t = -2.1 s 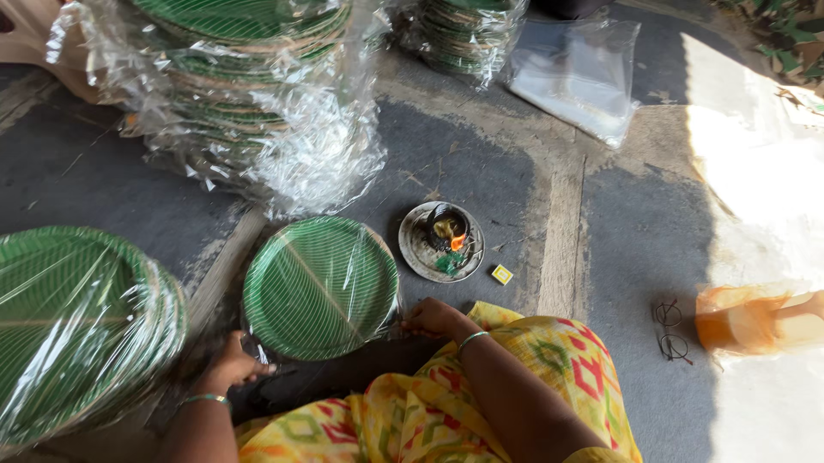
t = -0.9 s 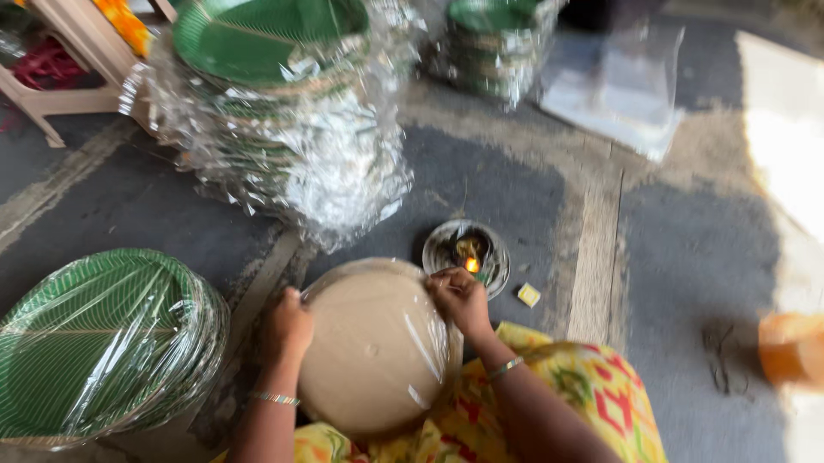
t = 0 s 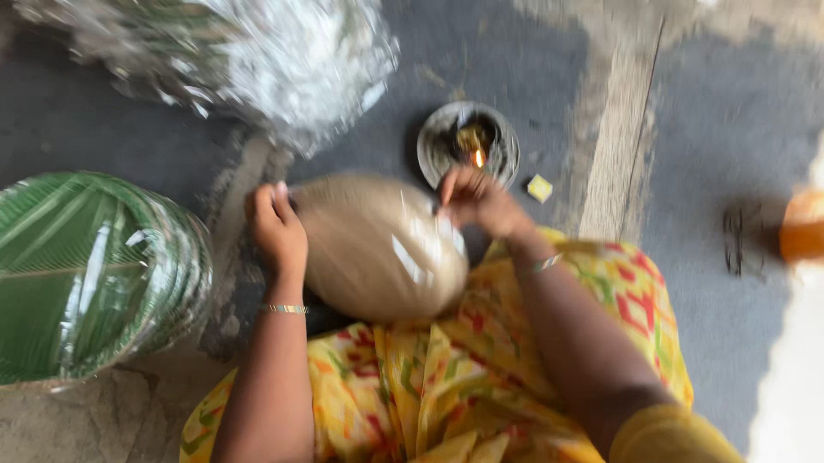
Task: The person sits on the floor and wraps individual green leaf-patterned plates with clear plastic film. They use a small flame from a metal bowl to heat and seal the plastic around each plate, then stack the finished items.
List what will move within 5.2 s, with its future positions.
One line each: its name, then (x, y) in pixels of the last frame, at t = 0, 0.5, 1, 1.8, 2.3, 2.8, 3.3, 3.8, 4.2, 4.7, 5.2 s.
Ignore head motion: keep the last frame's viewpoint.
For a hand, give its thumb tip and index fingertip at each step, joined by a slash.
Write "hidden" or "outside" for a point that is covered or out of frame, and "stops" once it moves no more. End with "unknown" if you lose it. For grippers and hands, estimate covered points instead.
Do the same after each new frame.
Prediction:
plastic-wrapped pack of green plates: (376, 247) (393, 291) (433, 227) (363, 226) (39, 306) (42, 285) stops
plastic-wrapped pack of green plates: outside outside hidden hidden hidden outside outside (378, 355) (301, 213) (346, 225) (317, 199)
left hand: (285, 190)/(281, 194) (400, 219)/(395, 220) (346, 224)/(354, 238) (331, 245)/(282, 210) (158, 292)/(138, 273) outside outside (162, 158)/(170, 132) (198, 265)/(208, 265) (309, 254)/(256, 268) (285, 240)/(295, 245)
right hand: (446, 216)/(452, 204) (411, 228)/(408, 219) (488, 163)/(488, 170) (475, 192)/(478, 182) (445, 206)/(441, 204) (419, 245)/(411, 242) (407, 258)/(398, 250) (482, 157)/(461, 148) (434, 215)/(431, 211) (410, 236)/(447, 192) (427, 195)/(425, 202)

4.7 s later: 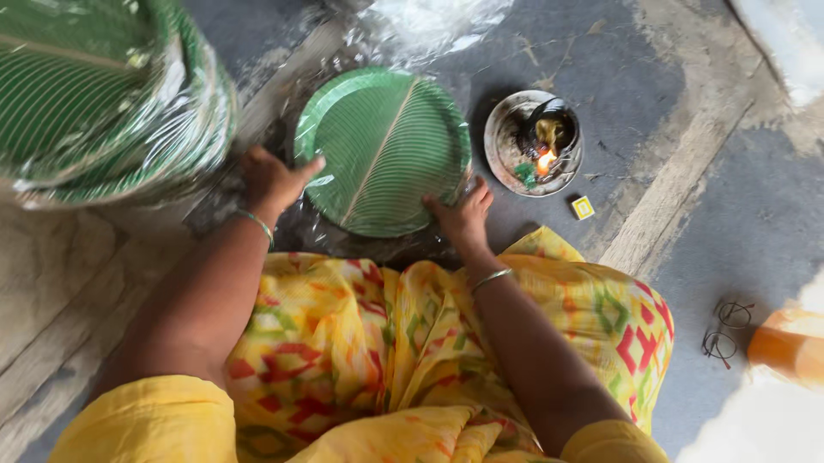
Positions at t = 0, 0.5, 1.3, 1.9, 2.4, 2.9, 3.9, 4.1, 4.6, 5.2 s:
plastic-wrapped pack of green plates: (382, 152) (386, 113) outside (412, 186) (437, 186) (435, 177) (437, 213) (445, 179) (426, 176) (429, 190)
left hand: (319, 159)/(258, 146) (319, 136)/(325, 146) (313, 57)/(319, 58) (387, 90)/(387, 83) (435, 86)/(425, 86) (395, 73)/(400, 67) (343, 93)/(348, 98) (366, 129)/(359, 147) (388, 166)/(360, 133) (358, 173)/(354, 126)
right hand: (427, 193)/(483, 170) (473, 165)/(466, 170) (525, 131)/(512, 145) (492, 158)/(493, 152) (526, 161)/(538, 167) (496, 177)/(508, 156) (463, 152)/(465, 141) (549, 146)/(538, 155) (521, 159)/(514, 163) (509, 205)/(519, 194)

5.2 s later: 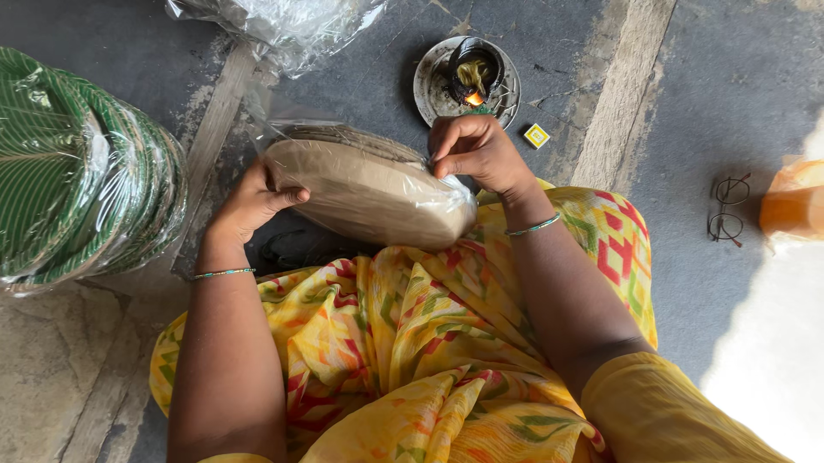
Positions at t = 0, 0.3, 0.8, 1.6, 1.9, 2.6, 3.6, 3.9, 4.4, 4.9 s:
plastic-wrapped pack of green plates: (367, 186) (365, 196) (282, 145) (326, 155) (343, 306) (360, 177) (351, 209) (338, 227) (408, 170) (370, 154)
left hand: (302, 196)/(290, 153) (311, 205)/(294, 156) (307, 233)/(300, 180) (276, 210)/(276, 212) (171, 241)/(173, 226) (263, 126)/(262, 126) (320, 135)/(322, 132) (345, 128)/(344, 123) (346, 185)/(321, 165) (306, 143)/(284, 126)
right hand: (434, 173)/(440, 159) (416, 179)/(414, 156) (388, 145)/(386, 145) (429, 185)/(430, 176) (548, 175)/(519, 161) (436, 115)/(440, 117) (392, 161)/(381, 143) (369, 159)/(367, 150) (476, 105)/(472, 119) (462, 121)/(463, 123)

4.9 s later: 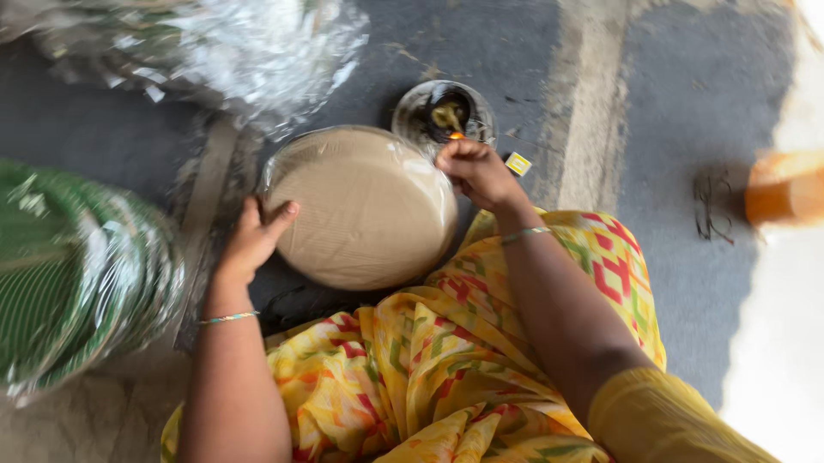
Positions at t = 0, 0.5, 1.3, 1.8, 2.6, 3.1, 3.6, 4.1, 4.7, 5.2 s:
plastic-wrapped pack of green plates: (360, 208) (132, 199) outside outside stops
plastic-wrapped pack of green plates: outside outside outside outside outside outside hidden (295, 315) (306, 206) (308, 212)
left hand: (298, 203)/(275, 188) (185, 271)/(183, 250) (131, 310)/(94, 289) (143, 40)/outside outside outside outside (101, 171)/(143, 175) (256, 270)/(221, 268) (293, 261)/(273, 275)
right hand: (443, 162)/(444, 164) (430, 182)/(428, 183) (423, 199)/(418, 196) (432, 193)/(436, 153) (532, 129)/(620, 75) (496, 142)/(541, 90) (484, 164)/(529, 82) (437, 147)/(434, 155) (398, 216)/(420, 188) (366, 253)/(379, 262)

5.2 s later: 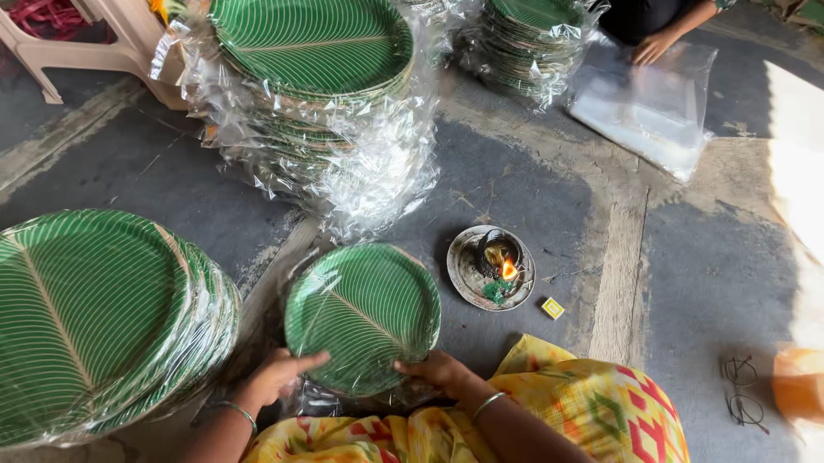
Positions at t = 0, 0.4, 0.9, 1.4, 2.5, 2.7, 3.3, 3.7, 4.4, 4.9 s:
plastic-wrapped pack of green plates: (362, 318) (357, 315) outside (393, 347) (410, 353) (410, 374) (397, 428) (437, 332) (418, 345) (408, 372)
left hand: (325, 359)/(299, 369) (294, 339)/(304, 339) outside (292, 302)/(293, 293) (351, 261)/(350, 259) (336, 298)/(339, 296) (295, 332)/(311, 330) (337, 311)/(334, 312) (372, 343)/(320, 313) (340, 355)/(321, 309)
right hand: (400, 364)/(408, 374) (436, 324)/(428, 326) (635, 411)/(610, 420) (470, 295)/(462, 308) (471, 334)/(472, 316) (423, 347)/(416, 326) (353, 368)/(352, 359) (510, 275)/(511, 281) (490, 289)/(492, 296) (466, 358)/(472, 347)

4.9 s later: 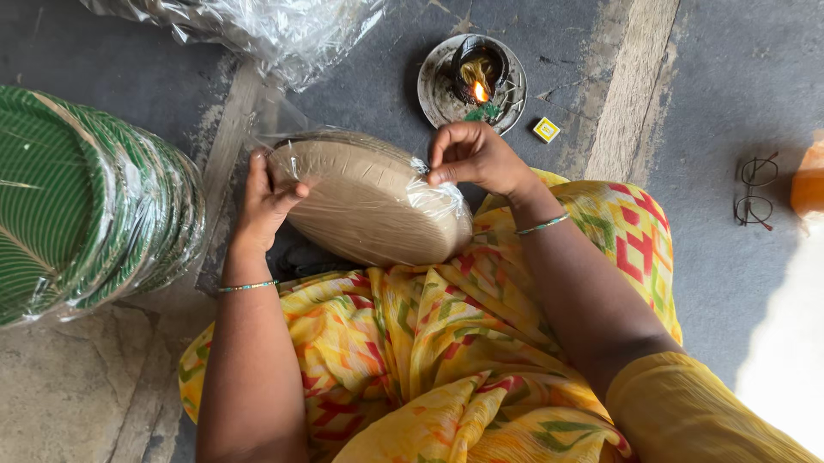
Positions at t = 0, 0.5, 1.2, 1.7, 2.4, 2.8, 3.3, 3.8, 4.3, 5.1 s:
plastic-wrapped pack of green plates: (371, 199) (289, 194) (333, 173) (354, 288) (372, 190) (418, 172) (372, 186) (384, 246) (427, 172) (312, 181)
left hand: (303, 192)/(281, 151) (315, 244)/(279, 223) (292, 252)/(284, 251) (126, 258)/(142, 236) (276, 132)/(268, 127) (335, 121)/(328, 132) (261, 119)/(260, 120) (384, 164)/(378, 164) (342, 163)/(343, 165) (279, 215)/(207, 173)
right hand: (431, 179)/(436, 167) (428, 159)/(413, 155) (421, 208)/(432, 212) (582, 180)/(544, 174) (442, 130)/(441, 133) (491, 112)/(511, 113) (441, 162)/(444, 146) (396, 172)/(392, 170) (493, 93)/(492, 109) (395, 196)/(388, 155)

